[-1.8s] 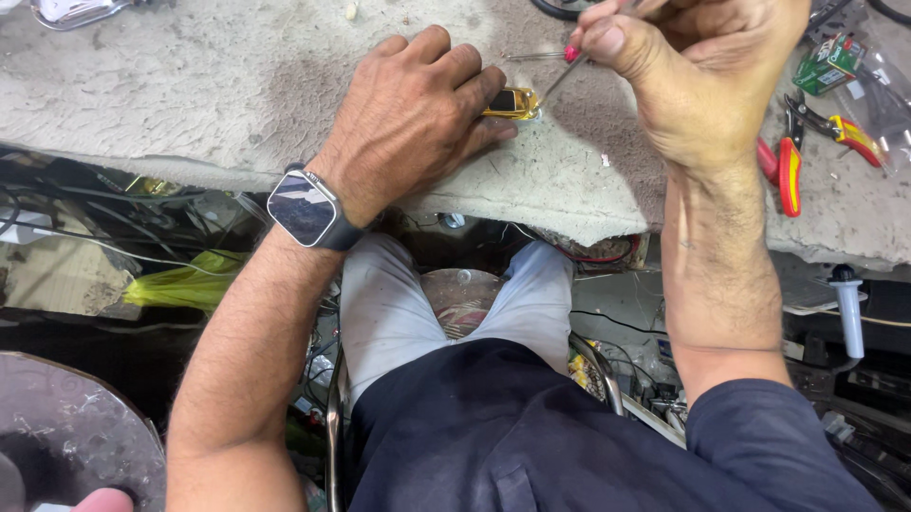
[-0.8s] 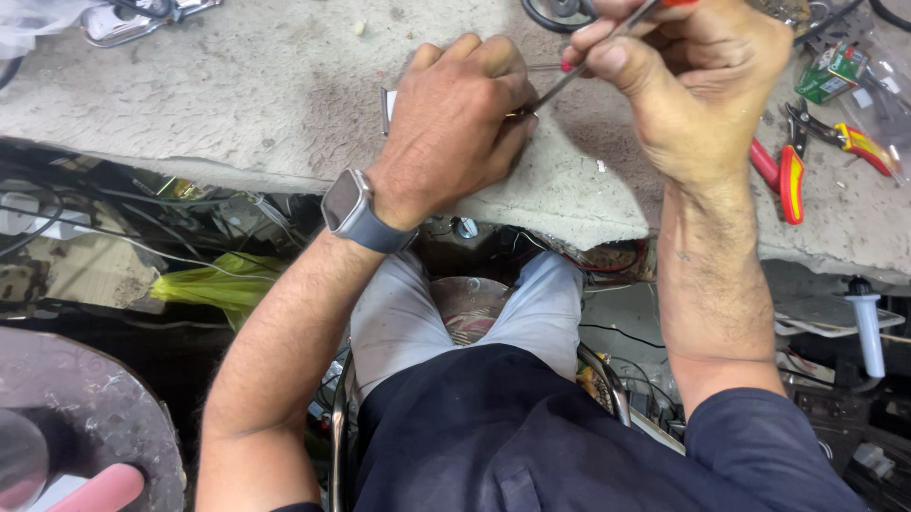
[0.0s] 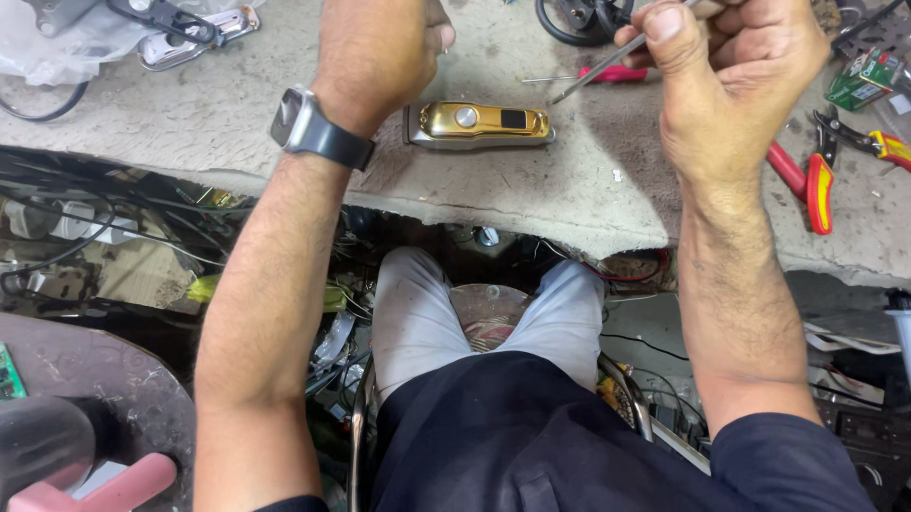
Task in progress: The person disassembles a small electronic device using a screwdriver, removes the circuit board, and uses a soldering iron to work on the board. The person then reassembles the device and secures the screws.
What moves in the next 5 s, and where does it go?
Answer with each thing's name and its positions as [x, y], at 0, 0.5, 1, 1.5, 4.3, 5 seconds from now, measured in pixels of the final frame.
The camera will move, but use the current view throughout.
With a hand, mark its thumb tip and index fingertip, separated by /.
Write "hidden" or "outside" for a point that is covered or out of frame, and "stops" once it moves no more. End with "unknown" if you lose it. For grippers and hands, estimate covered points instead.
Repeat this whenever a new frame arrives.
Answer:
silver and black hair trimmer body: [480, 134] [480, 134] [477, 129] [476, 126] [478, 114] [460, 129]
gold trimmer cover: [484, 119] [484, 119] [537, 129] [544, 126] hidden [425, 118]
large red-handled screwdriver: [680, 7] [638, 42] [632, 41] [648, 30] hidden [893, 70]
left hand: [446, 31]/[437, 29] [514, 87]/[520, 78] [544, 97]/[557, 87] [550, 94]/[556, 92] [582, 98]/[558, 83] [553, 106]/[535, 97]
right hand: [665, 25]/[671, 12] [642, 35]/[647, 26] stops

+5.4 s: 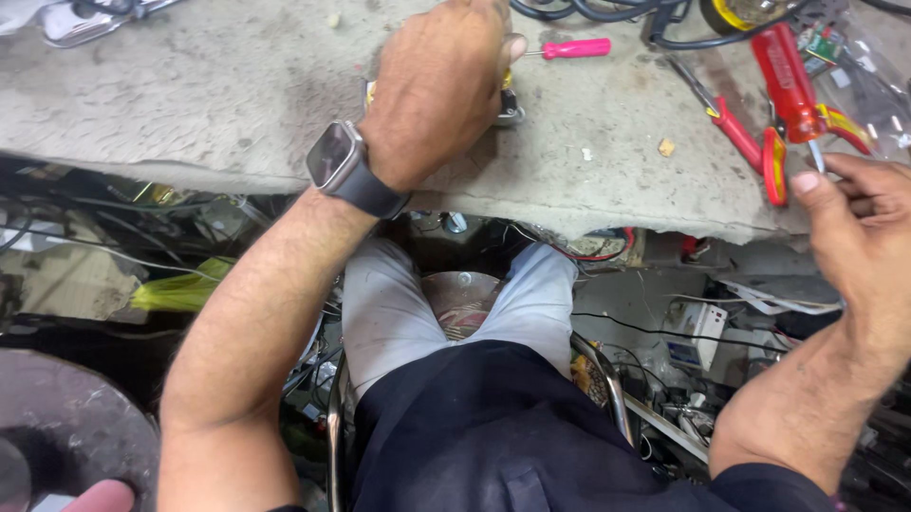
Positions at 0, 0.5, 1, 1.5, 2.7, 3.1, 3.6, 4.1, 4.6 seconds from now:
silver and black hair trimmer body: [463, 111] [455, 105] [454, 116] [473, 129] [465, 134] [498, 107] [491, 100] stops
gold trimmer cover: [441, 88] [412, 66] [379, 40] [338, 9] stops
large red-handled screwdriver: [801, 121] [756, 92] [746, 103] stops
small pink screwdriver: [558, 50] [558, 50] [558, 50] [558, 50] [558, 50] [562, 54] [484, 150] [433, 150] [421, 111]
right hand: [800, 180]/[817, 160] [792, 119]/[803, 101] [493, 152]/[510, 95] [509, 150]/[521, 107] [682, 75]/[682, 47] [578, 66]/[589, 38] [505, 165]/[500, 137] [455, 177]/[439, 148] [408, 129]/[430, 75]

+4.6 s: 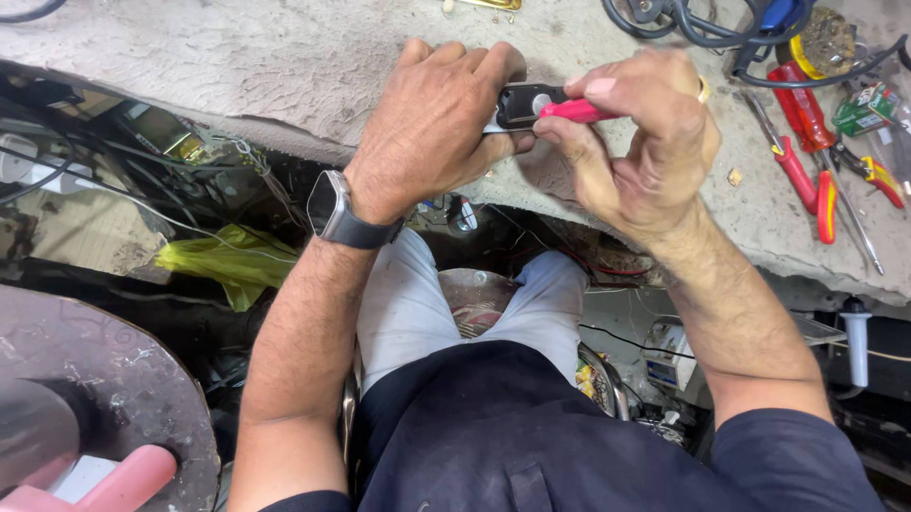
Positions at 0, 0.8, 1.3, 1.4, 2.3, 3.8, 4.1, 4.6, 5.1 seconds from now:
small pink screwdriver: [561, 111] [549, 118] [546, 116] [549, 114] [555, 100] [566, 74] [550, 99] [549, 79] [549, 68]
left hand: [531, 149]/[510, 74] [523, 154]/[503, 94] [528, 154]/[507, 83] [529, 153]/[505, 88] [530, 154]/[494, 92] [528, 166]/[508, 87] [530, 160]/[505, 88] [530, 164]/[506, 99] [525, 166]/[506, 94]
right hand: [529, 126]/[590, 79] [524, 136]/[565, 107] [564, 124]/[584, 94] [557, 134]/[575, 101] [572, 118]/[589, 60] [570, 84]/[606, 31] [538, 120]/[575, 84] [535, 124]/[590, 67] [548, 98]/[579, 38]

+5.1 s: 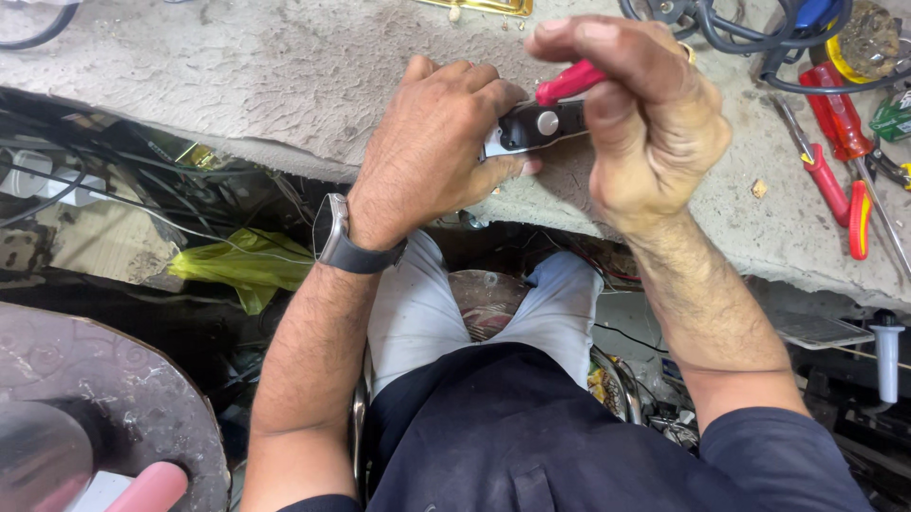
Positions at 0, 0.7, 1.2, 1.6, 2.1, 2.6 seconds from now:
small pink screwdriver: [555, 90] [558, 97] [562, 72] [561, 93] [700, 84] [615, 118]
right hand: [555, 116]/[590, 52] [572, 109]/[600, 48] [578, 89]/[589, 16] [552, 102]/[580, 37] [747, 72]/[781, 34] [619, 133]/[659, 96]

